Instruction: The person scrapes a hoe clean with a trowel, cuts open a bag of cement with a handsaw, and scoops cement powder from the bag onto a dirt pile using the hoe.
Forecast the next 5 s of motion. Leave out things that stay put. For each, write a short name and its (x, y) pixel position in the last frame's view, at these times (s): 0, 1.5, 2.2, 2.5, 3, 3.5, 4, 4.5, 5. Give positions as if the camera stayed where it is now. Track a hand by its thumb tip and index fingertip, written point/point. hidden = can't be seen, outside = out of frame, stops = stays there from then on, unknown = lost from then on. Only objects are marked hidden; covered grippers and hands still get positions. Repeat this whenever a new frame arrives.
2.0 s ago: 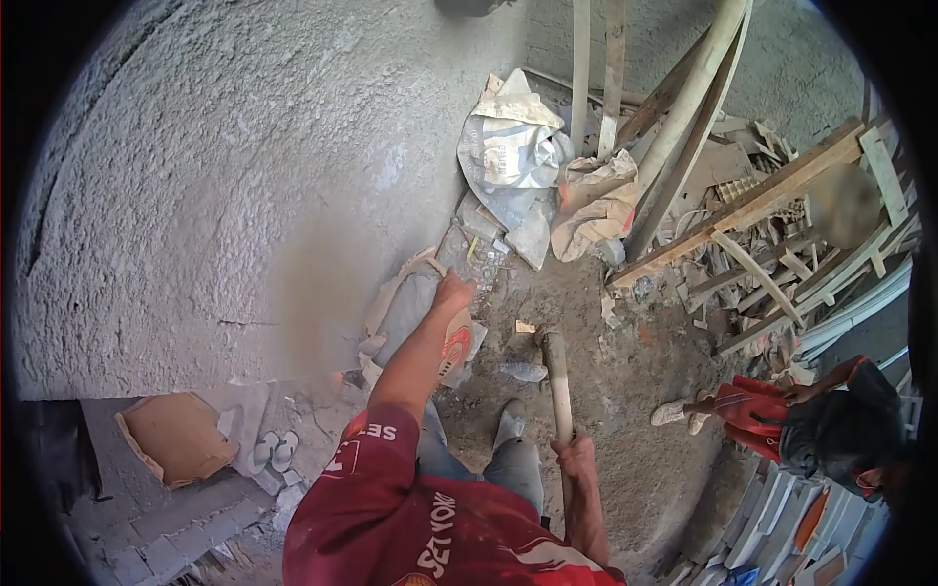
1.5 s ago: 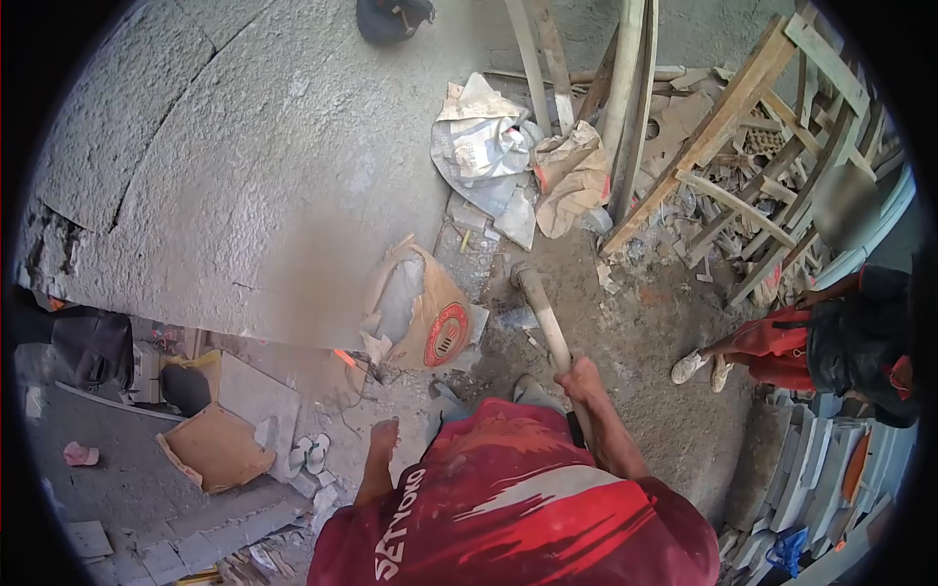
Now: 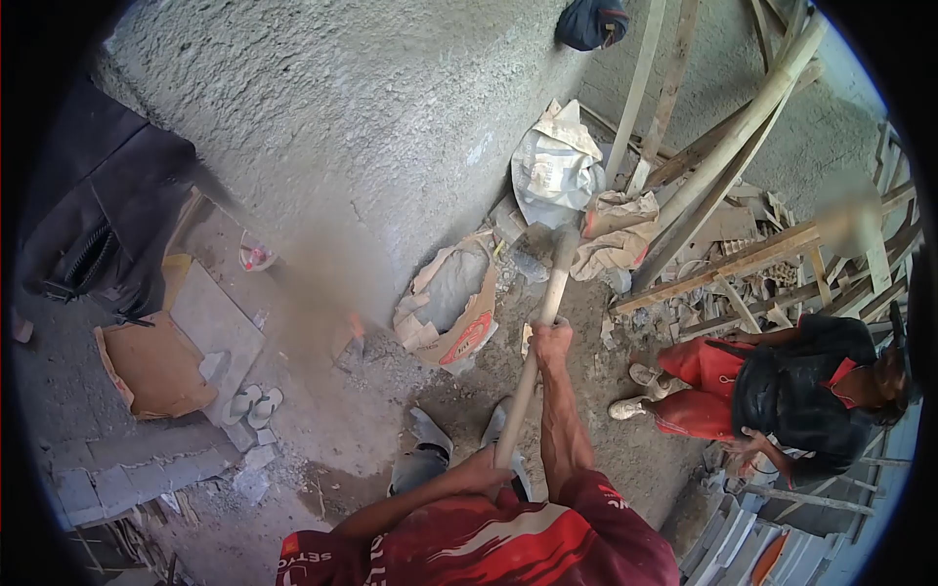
hoe with a long wooden handle: (542, 330) (423, 376) (423, 348) (436, 343) (428, 341) (423, 343) (423, 345) (414, 353) (406, 318)
left hand: (517, 481)/(507, 456) (358, 483)/(342, 472) (372, 464)/(364, 455) (392, 457)/(386, 448) (390, 468)/(375, 463) (378, 470)/(365, 467) (379, 454)/(370, 453) (309, 452)/(346, 435) (303, 369)/(328, 367)
right hand: (536, 324)/(543, 321) (422, 353)/(427, 349) (416, 335)/(431, 336) (422, 333)/(441, 337) (421, 329)/(437, 333) (414, 333)/(418, 339) (418, 326)/(419, 332) (414, 374)/(410, 329) (380, 364)/(381, 346)

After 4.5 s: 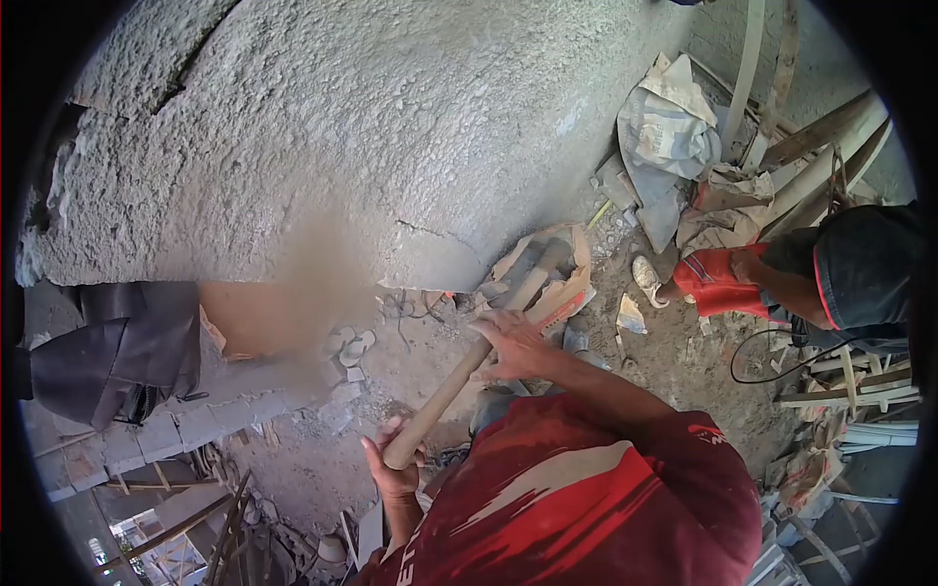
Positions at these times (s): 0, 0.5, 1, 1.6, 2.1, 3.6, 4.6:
hoe with a long wooden handle: (481, 349) (467, 327) (468, 294) (505, 267) (548, 239) (622, 263) outside
left hand: (367, 436)/(406, 419) (352, 390)/(382, 377) (384, 318)/(390, 298) (488, 376)/(488, 378) (508, 409)/(512, 410) (713, 372)/(719, 359) (752, 497)/(752, 492)
right hand: (479, 368)/(482, 320) (443, 362)/(447, 342) (463, 315)/(464, 293) (489, 286)/(497, 273) (529, 246)/(531, 229) (568, 230)/(574, 221) outside

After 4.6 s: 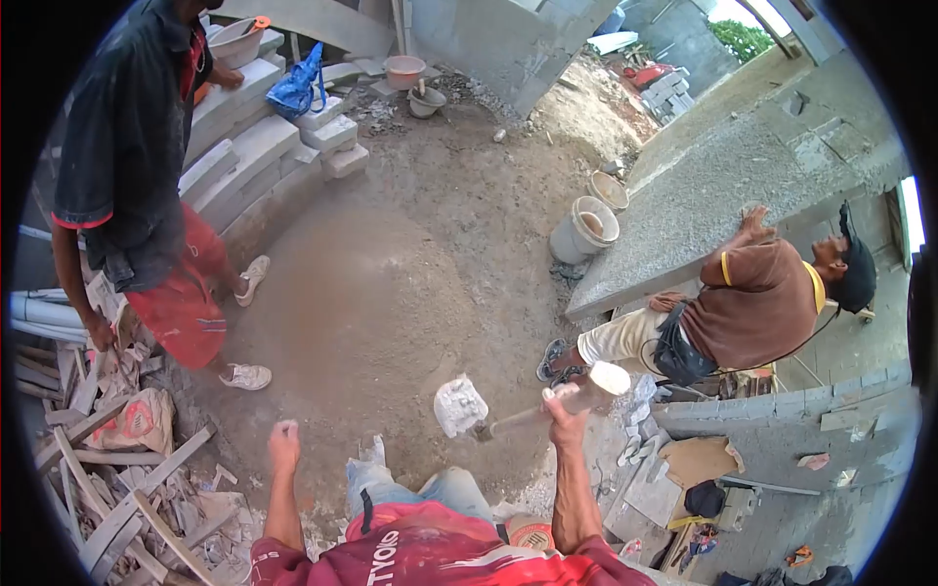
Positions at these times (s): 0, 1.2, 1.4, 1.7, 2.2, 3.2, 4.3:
hoe with a long wooden handle: (542, 412) (381, 331) (387, 329) (392, 326) (387, 326) (510, 571) (546, 582)
left hand: (295, 426)/(292, 426) (411, 425)/(396, 424) (414, 432)/(402, 430) (417, 435)/(407, 433) (392, 445)/(382, 442) (445, 558)/(442, 549) (528, 502)/(534, 497)
right hand: (546, 397)/(558, 397) (368, 315)/(374, 320) (374, 325)/(379, 324) (378, 326)/(381, 326) (372, 325)/(378, 324) (532, 559)/(525, 563) (560, 585)/(554, 584)

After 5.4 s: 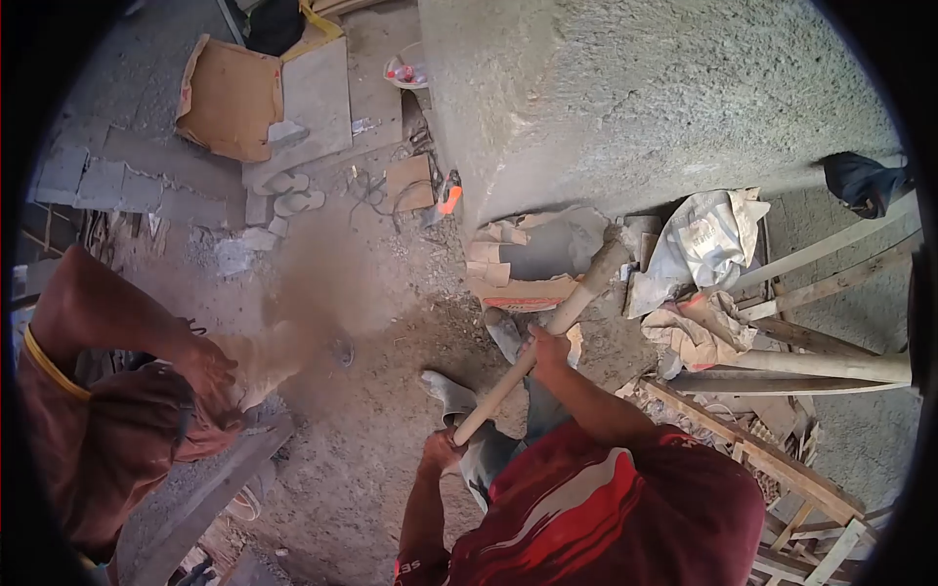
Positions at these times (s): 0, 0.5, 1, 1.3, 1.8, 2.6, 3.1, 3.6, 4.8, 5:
hoe with a long wooden handle: (539, 343) (501, 334) (513, 318) (511, 314) (510, 321) (497, 340) (532, 339) (518, 301) (609, 308) (616, 310)
left hand: (466, 443)/(458, 438) (416, 433)/(406, 424) (426, 439)/(399, 425) (426, 441)/(398, 426) (437, 452)/(410, 438) (472, 453)/(430, 436) (563, 375)/(509, 354) (439, 415)/(416, 401) (626, 425)/(627, 415) (636, 408)/(639, 401)
right hand: (530, 327)/(536, 333) (503, 307)/(505, 314) (510, 295)/(511, 298) (506, 293)/(509, 295) (509, 291)/(511, 292) (500, 296)/(502, 298) (545, 304)/(548, 280) (516, 309)/(505, 290) (560, 320)/(545, 302) (562, 320)/(552, 306)

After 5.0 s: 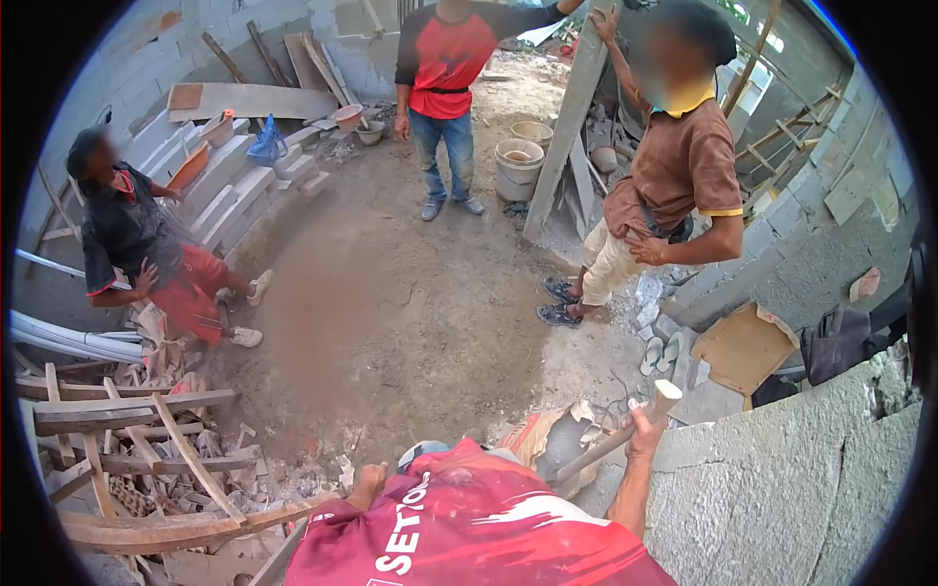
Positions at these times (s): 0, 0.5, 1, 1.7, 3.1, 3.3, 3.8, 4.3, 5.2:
hoe with a long wooden handle: (604, 447) (588, 467) (585, 472) (539, 476) (580, 455) (587, 463) (588, 448) (597, 407) (611, 419)
left hand: (388, 466)/(382, 474) (362, 502)/(364, 507) (359, 492)/(358, 496) (385, 508)/(378, 509) (375, 477)/(372, 477) (373, 476)/(370, 477) (375, 499)/(374, 503) (366, 483)/(366, 489) (364, 467)/(360, 469)
right hand: (634, 406)/(639, 405) (612, 442)/(618, 436) (599, 457)/(613, 438) (543, 459)/(559, 457) (603, 429)/(611, 424) (611, 440)/(619, 435) (617, 412)/(623, 415) (624, 347)/(631, 353) (599, 400)/(598, 409)

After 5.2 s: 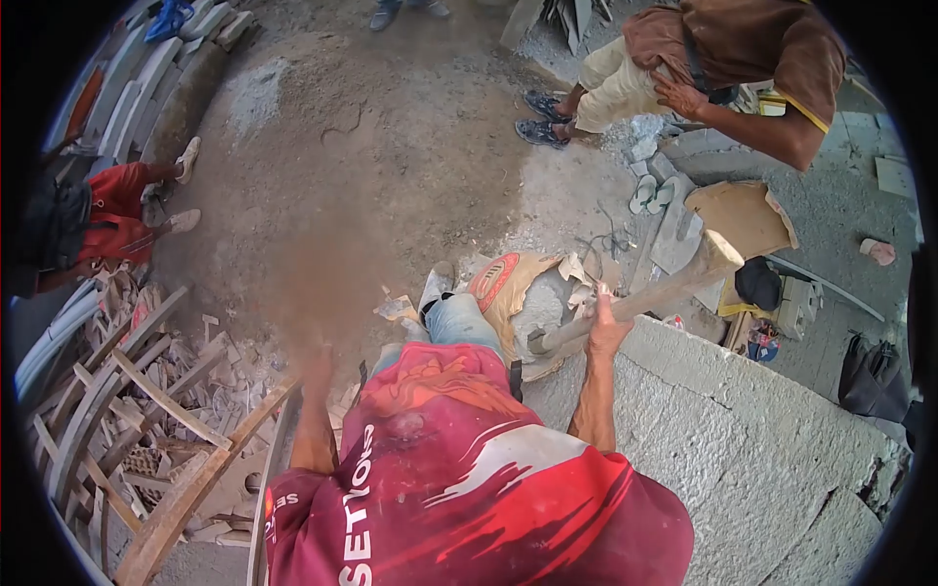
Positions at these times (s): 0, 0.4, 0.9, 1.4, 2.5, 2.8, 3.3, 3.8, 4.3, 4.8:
hoe with a long wooden handle: (616, 312) (623, 337) (641, 372) (626, 314) (256, 100) (277, 108) (261, 88) (309, 211) (443, 338) (485, 341)
left hand: (326, 346)/(323, 346) (350, 378)/(349, 380) (316, 377)/(314, 378) (311, 374)/(316, 378) (235, 156)/(230, 161) (263, 179)/(259, 182) (264, 172)/(262, 173) (224, 305)/(224, 297) (307, 339)/(315, 327) (383, 375)/(384, 366)
right hand: (604, 285)/(600, 294) (615, 313)/(610, 321) (649, 344)/(640, 361) (632, 265)/(630, 289) (258, 110)/(254, 104) (275, 89)/(284, 93) (247, 73)/(255, 74) (323, 174)/(329, 185) (482, 322)/(482, 327) (503, 321)/(505, 325)

